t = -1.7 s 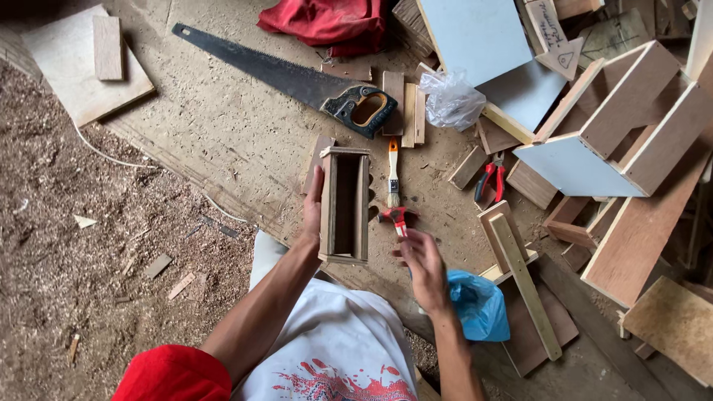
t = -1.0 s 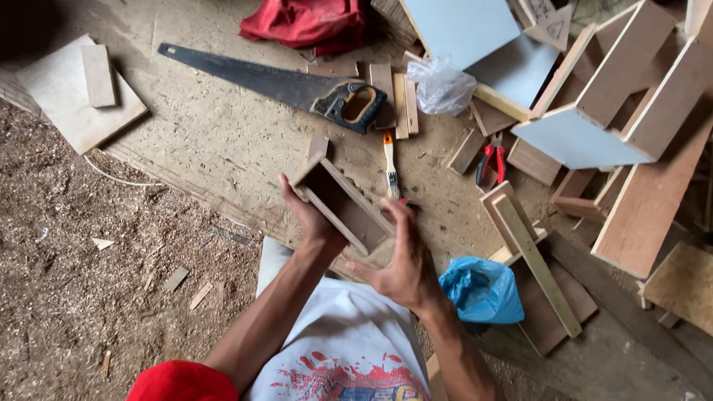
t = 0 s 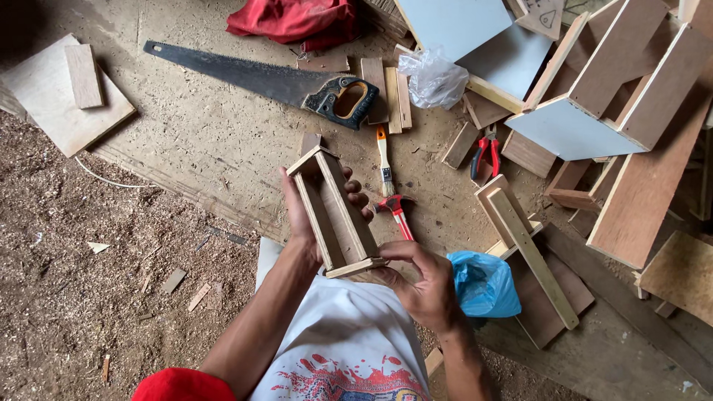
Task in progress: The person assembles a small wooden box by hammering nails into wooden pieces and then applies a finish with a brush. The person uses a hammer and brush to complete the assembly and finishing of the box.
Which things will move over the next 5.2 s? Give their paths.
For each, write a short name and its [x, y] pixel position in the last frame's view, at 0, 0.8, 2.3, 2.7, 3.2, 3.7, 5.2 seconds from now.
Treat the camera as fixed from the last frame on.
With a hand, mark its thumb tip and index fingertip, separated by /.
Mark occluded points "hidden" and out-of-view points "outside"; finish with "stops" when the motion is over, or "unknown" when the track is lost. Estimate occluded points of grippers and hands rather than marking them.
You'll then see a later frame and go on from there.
small wooden box: [334, 213] [341, 224] [350, 209] [352, 208] [356, 206] [354, 204] [355, 198]
red claw hammer: [407, 234] [407, 234] [415, 252] [393, 251] [386, 249] [374, 246] [408, 239]
left hand: [276, 169]/[346, 173] [319, 190]/[356, 205] [338, 210]/[334, 171] [350, 206]/[347, 183] [351, 208]/[353, 183] [358, 209]/[356, 188] [347, 201]/[349, 179]
right hand: [382, 272]/[388, 251] [365, 263]/[365, 249] [409, 268]/[415, 260] [408, 272]/[413, 257] [402, 272]/[403, 266] [393, 269]/[394, 254] [410, 260]/[414, 254]

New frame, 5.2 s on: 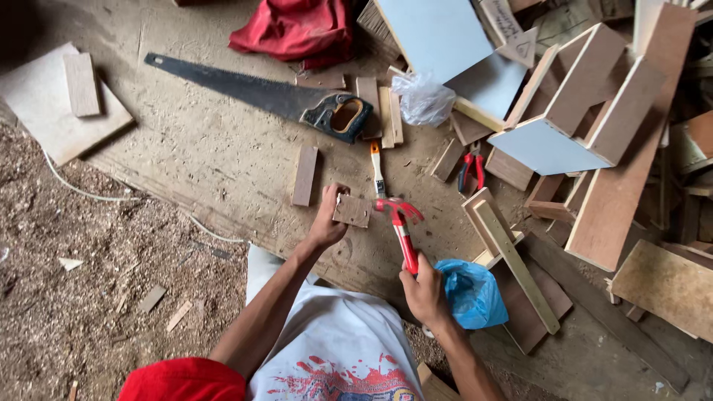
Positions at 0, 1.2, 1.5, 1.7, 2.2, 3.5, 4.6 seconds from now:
small wooden box: [352, 212] [353, 218] [346, 230] [357, 231] [368, 220] [367, 219] [359, 222]
red claw hammer: [407, 247] [428, 292] [433, 298] [442, 296] [469, 287] [491, 325] [465, 279]
left hand: [344, 215]/[347, 193] [342, 216]/[336, 212] [337, 224]/[335, 213] [354, 223]/[355, 216] [377, 252]/[362, 202] [371, 243]/[367, 204] [372, 242]/[375, 205]
right hand: [405, 271]/[409, 266] [400, 290]/[401, 294] [401, 292]/[402, 297] [401, 296]/[405, 298] [409, 275]/[410, 285] [415, 288]/[423, 292] [423, 254]/[422, 266]

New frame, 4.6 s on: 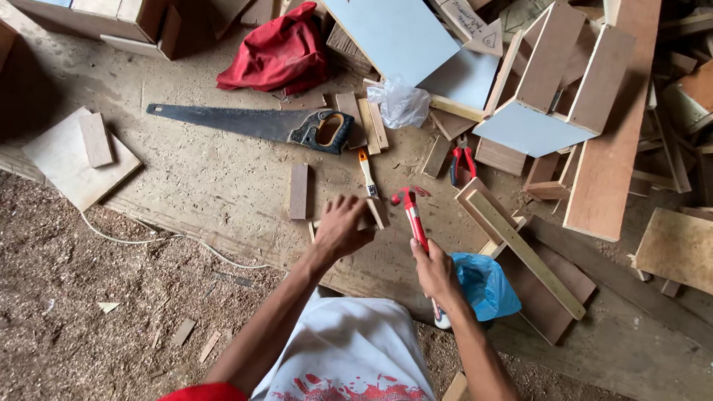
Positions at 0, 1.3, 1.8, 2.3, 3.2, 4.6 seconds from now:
small wooden box: [352, 221] [367, 234] [351, 226] [352, 230] [353, 231] [359, 230]
red claw hammer: [421, 241] [440, 230] stops
paintbrush with orange-tipped handle: [369, 178] [362, 171] [372, 169] [385, 213] [399, 224] [398, 223]
left hand: [367, 238]/[365, 202] [347, 258]/[344, 222] [342, 252]/[333, 215] [343, 247]/[339, 217] [336, 246]/[333, 214] [330, 228]/[335, 216]
right hand: [414, 240]/[418, 254] [372, 185]/[384, 181] [368, 183]/[373, 182] [379, 219]/[384, 218] [385, 228]/[388, 229] [380, 232]/[379, 228]

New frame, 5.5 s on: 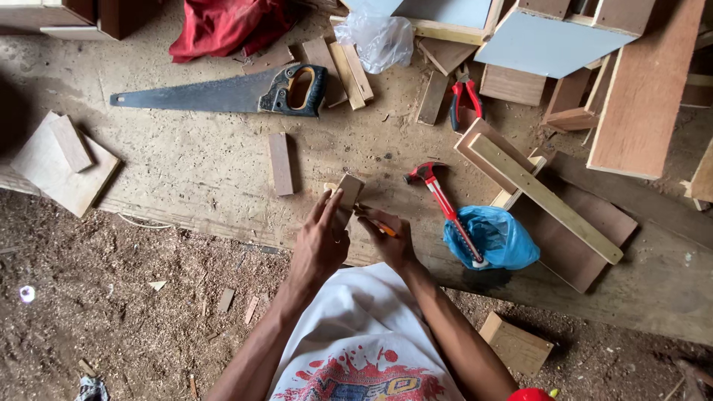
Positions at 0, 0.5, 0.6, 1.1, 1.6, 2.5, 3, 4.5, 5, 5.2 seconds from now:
small wooden box: [345, 200] [345, 199] [342, 198] [342, 198] [339, 204] [347, 211] [348, 211] [351, 220] stops
paintbrush with orange-tipped handle: [374, 222] [374, 218] [376, 207] [380, 201] [387, 196] [383, 183] [405, 183] [398, 194] [397, 201] [400, 203]
left hand: [339, 229]/[337, 189] [338, 229]/[336, 184] [339, 227]/[335, 181] [340, 227]/[335, 183] [341, 228]/[324, 183] [331, 235]/[339, 198] [329, 228]/[339, 198] [354, 249]/[341, 195] stops
right hand: [363, 220]/[361, 209] [364, 216]/[366, 211] [373, 213]/[370, 206] [381, 206]/[382, 199] [386, 196]/[384, 191] [387, 180]/[383, 180] [402, 183]/[400, 181] [400, 197]/[397, 194] stops

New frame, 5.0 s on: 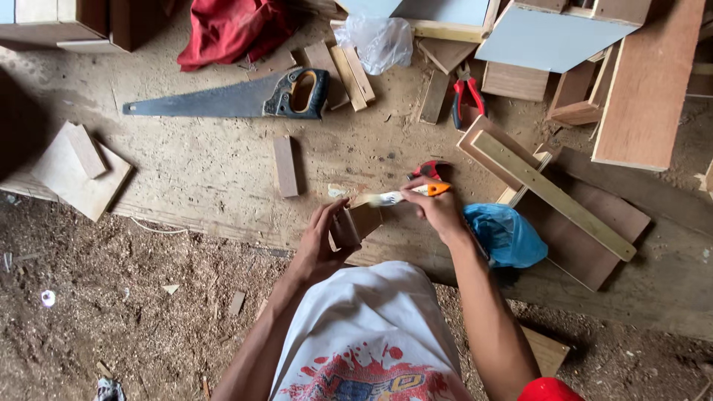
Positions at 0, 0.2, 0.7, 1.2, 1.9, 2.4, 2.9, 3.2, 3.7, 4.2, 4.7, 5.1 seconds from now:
small wooden box: [355, 223] [354, 221] [355, 212] [351, 222] [353, 222] [349, 228] [351, 223] [349, 223] [349, 224] [352, 228] [352, 231] [335, 214]
paintbrush with orange-tipped handle: [401, 196] [405, 198] [403, 211] [410, 212] [415, 209] [403, 213] [401, 207] [401, 205] [403, 199] [405, 219] [404, 212] [424, 191]
left hand: [359, 246]/[346, 194] [358, 244]/[344, 192] [359, 240]/[340, 190] [354, 242]/[351, 193] [361, 249]/[358, 196] [343, 243]/[358, 205] [342, 243]/[356, 201] [340, 247]/[352, 202] [343, 250]/[350, 203] [337, 249]/[349, 208] [340, 253]/[352, 211] [312, 235]/[301, 201]
right hand: [403, 193]/[402, 190] [405, 195]/[403, 193] [413, 213]/[411, 212] [411, 213]/[409, 211] [415, 207]/[415, 207] [405, 212]/[402, 212] [401, 205]/[400, 219] [407, 204]/[404, 218] [409, 196]/[409, 206] [399, 214]/[407, 218] [399, 210]/[402, 219] [427, 186]/[421, 196]

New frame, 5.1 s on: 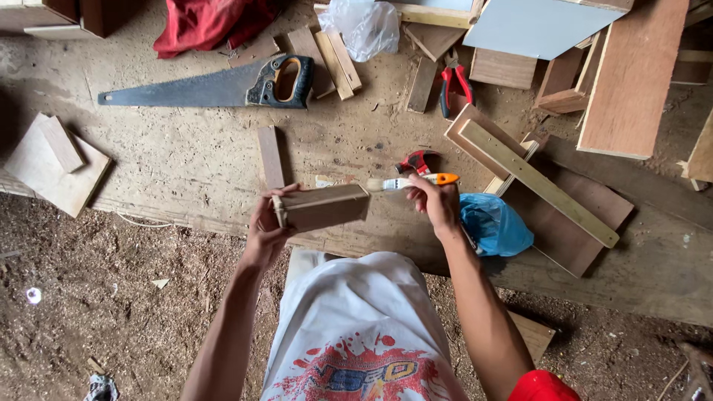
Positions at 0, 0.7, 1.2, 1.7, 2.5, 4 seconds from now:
small wooden box: [322, 208] [340, 239] [350, 221] [347, 203] [349, 207] [330, 204]
paintbrush with orange-tipped handle: [411, 183] [399, 198] [420, 186] [388, 189] [373, 202] [393, 185]
left hand: [299, 230]/[287, 195] [352, 238]/[340, 212] [355, 245]/[345, 202] [357, 222]/[337, 182] [357, 225]/[337, 185] [347, 223]/[326, 185]
right hand: [414, 178]/[409, 188] [399, 195]/[397, 201] [426, 185]/[420, 187] [386, 188]/[393, 197] [366, 203]/[369, 196] [393, 180]/[389, 191]

